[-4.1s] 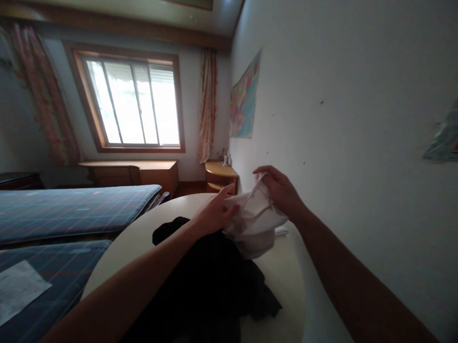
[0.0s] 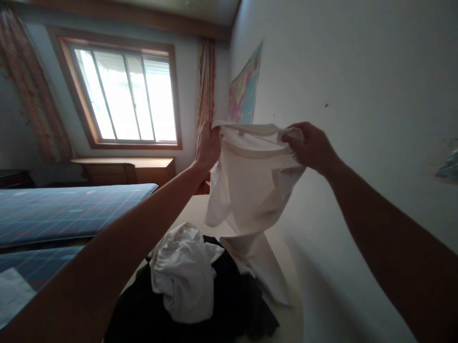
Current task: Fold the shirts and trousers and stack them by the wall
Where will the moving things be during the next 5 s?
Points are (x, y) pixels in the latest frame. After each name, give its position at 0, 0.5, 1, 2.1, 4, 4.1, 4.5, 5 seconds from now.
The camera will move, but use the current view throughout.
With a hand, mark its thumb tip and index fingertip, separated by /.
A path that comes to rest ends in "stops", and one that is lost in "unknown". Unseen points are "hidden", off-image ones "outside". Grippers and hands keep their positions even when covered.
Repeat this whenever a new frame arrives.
white shirt: (183, 272) (183, 272) (183, 272) (183, 272) (164, 260) (160, 259) (135, 239) (122, 213)
white shirt: (252, 186) (244, 188) (236, 199) (234, 195) (213, 270) (211, 266) (175, 234) (154, 209)
pile of dark clothes: (215, 307) (215, 307) (215, 307) (215, 307) (214, 317) (216, 314) (166, 279) (150, 247)
left hand: (221, 126)/(221, 130) (240, 131)/(225, 119) (236, 148)/(230, 149) (202, 152)/(197, 151) outside/(198, 293) (177, 335)/(196, 285) (167, 264)/(172, 237) (155, 230)/(153, 211)
right hand: (278, 140)/(283, 131) (288, 152)/(290, 151) (248, 160)/(258, 147) (281, 163)/(280, 166) unknown

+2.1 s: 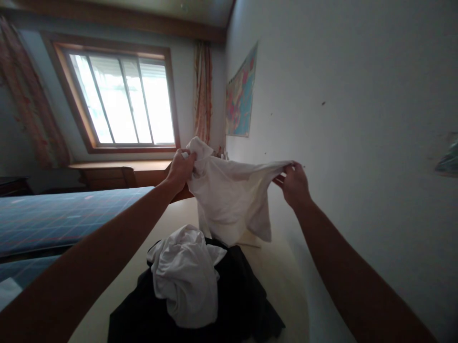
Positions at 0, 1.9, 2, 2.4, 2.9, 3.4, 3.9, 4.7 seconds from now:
white shirt: (186, 273) (165, 264) (161, 263) (136, 243) (122, 217) (117, 213) (121, 215) (121, 215)
white shirt: (235, 195) (216, 272) (214, 269) (176, 237) (154, 212) (152, 207) (152, 213) (152, 213)
pile of dark clothes: (222, 308) (219, 321) (221, 318) (168, 283) (151, 251) (146, 248) (138, 251) (138, 251)
left hand: (202, 154)/(196, 152) outside/(202, 296) (182, 340)/(199, 288) (169, 268)/(173, 240) (156, 233)/(153, 214) (160, 222)/(152, 209) (211, 253)/(209, 238) (208, 250)/(208, 238)

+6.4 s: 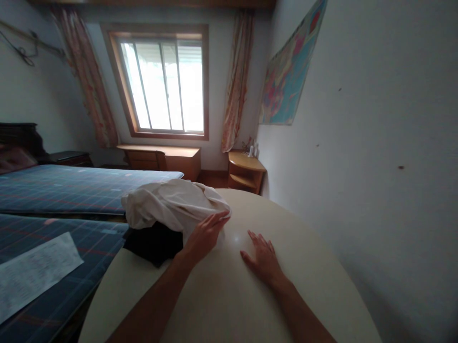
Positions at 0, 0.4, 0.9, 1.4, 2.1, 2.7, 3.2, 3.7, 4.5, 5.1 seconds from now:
white shirt: (188, 208) (178, 238) (214, 243) (243, 265) (240, 274) (238, 278) (238, 274) (242, 275) (242, 273) (244, 271)
left hand: (217, 226)/(233, 218) (240, 254)/(249, 251) (186, 216)/(186, 214) (247, 260)/(248, 259) (220, 249)/(222, 244) (231, 250)/(232, 237) (226, 234)/(235, 230) (230, 225)/(233, 226) (227, 232)/(228, 232) (226, 236)/(225, 232)
right hand: (243, 251)/(249, 231) (237, 252)/(235, 245) (267, 237)/(270, 230) (295, 232)/(283, 244) (274, 249)/(271, 246) (244, 239)/(241, 239) (263, 233)/(263, 233) (269, 222)/(267, 217) (280, 215)/(279, 206) (277, 201)/(273, 200)

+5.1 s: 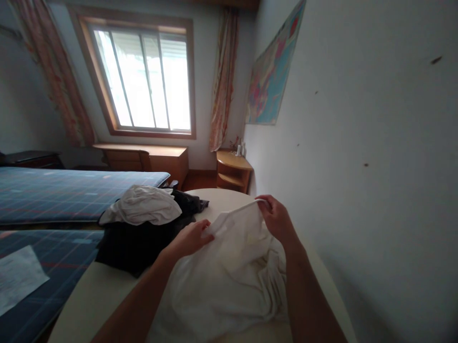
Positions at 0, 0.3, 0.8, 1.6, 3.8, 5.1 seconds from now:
white shirt: (229, 272) (230, 265) (230, 266) (230, 268) (235, 254) (231, 242)
left hand: (211, 238)/(210, 234) (209, 221)/(209, 223) (208, 238)/(202, 241) (216, 221)/(222, 222) (201, 232)/(200, 215) (212, 248)/(215, 239)
right hand: (260, 200)/(256, 199) (272, 201)/(267, 199) (272, 202)/(273, 203) (218, 231)/(220, 225) (256, 218)/(260, 215) (242, 233)/(250, 225)

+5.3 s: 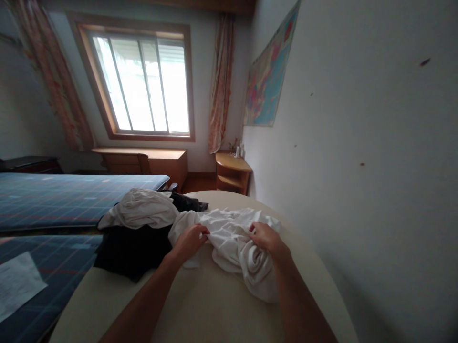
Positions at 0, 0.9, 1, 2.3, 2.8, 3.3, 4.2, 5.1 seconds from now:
white shirt: (230, 243) (225, 241) (225, 241) (229, 232) (223, 231) (224, 225) (218, 233) (220, 233)
left hand: (205, 236)/(209, 234) (200, 233)/(194, 211) (199, 231)/(195, 211) (197, 216)/(196, 209) (205, 226)/(206, 215) (187, 207)/(182, 205) (211, 264)/(217, 258) (210, 264)/(217, 242)
right hand: (250, 235)/(250, 233) (250, 233)/(242, 226) (253, 230)/(246, 228) (272, 215)/(268, 212) (230, 234)/(226, 225) (266, 201)/(267, 200) (239, 241)/(233, 234) (240, 267)/(233, 264)

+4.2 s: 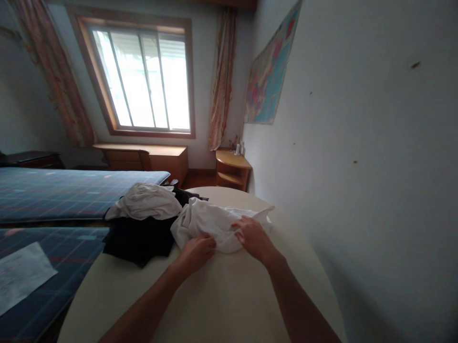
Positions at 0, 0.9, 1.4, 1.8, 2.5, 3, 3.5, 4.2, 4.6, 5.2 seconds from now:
white shirt: (218, 225) (221, 225) (222, 226) (221, 230) (221, 232) (222, 231) (221, 243) (224, 255) (229, 252) (229, 259)
left hand: (212, 252)/(217, 247) (211, 253)/(217, 233) (214, 256)/(221, 252) (212, 254)/(214, 255) (210, 262)/(212, 257) (205, 254)/(210, 253) (199, 290)/(200, 289) (177, 282)/(179, 283) (174, 292)/(172, 288) (161, 330)/(163, 317)
right hand: (238, 232)/(232, 226) (239, 255)/(232, 252) (234, 258)/(232, 257) (234, 256)/(233, 255) (237, 255)/(236, 253) (242, 258)/(239, 257) (248, 282)/(248, 283) (282, 257)/(277, 256) (311, 252)/(310, 257) (317, 293)/(314, 299)

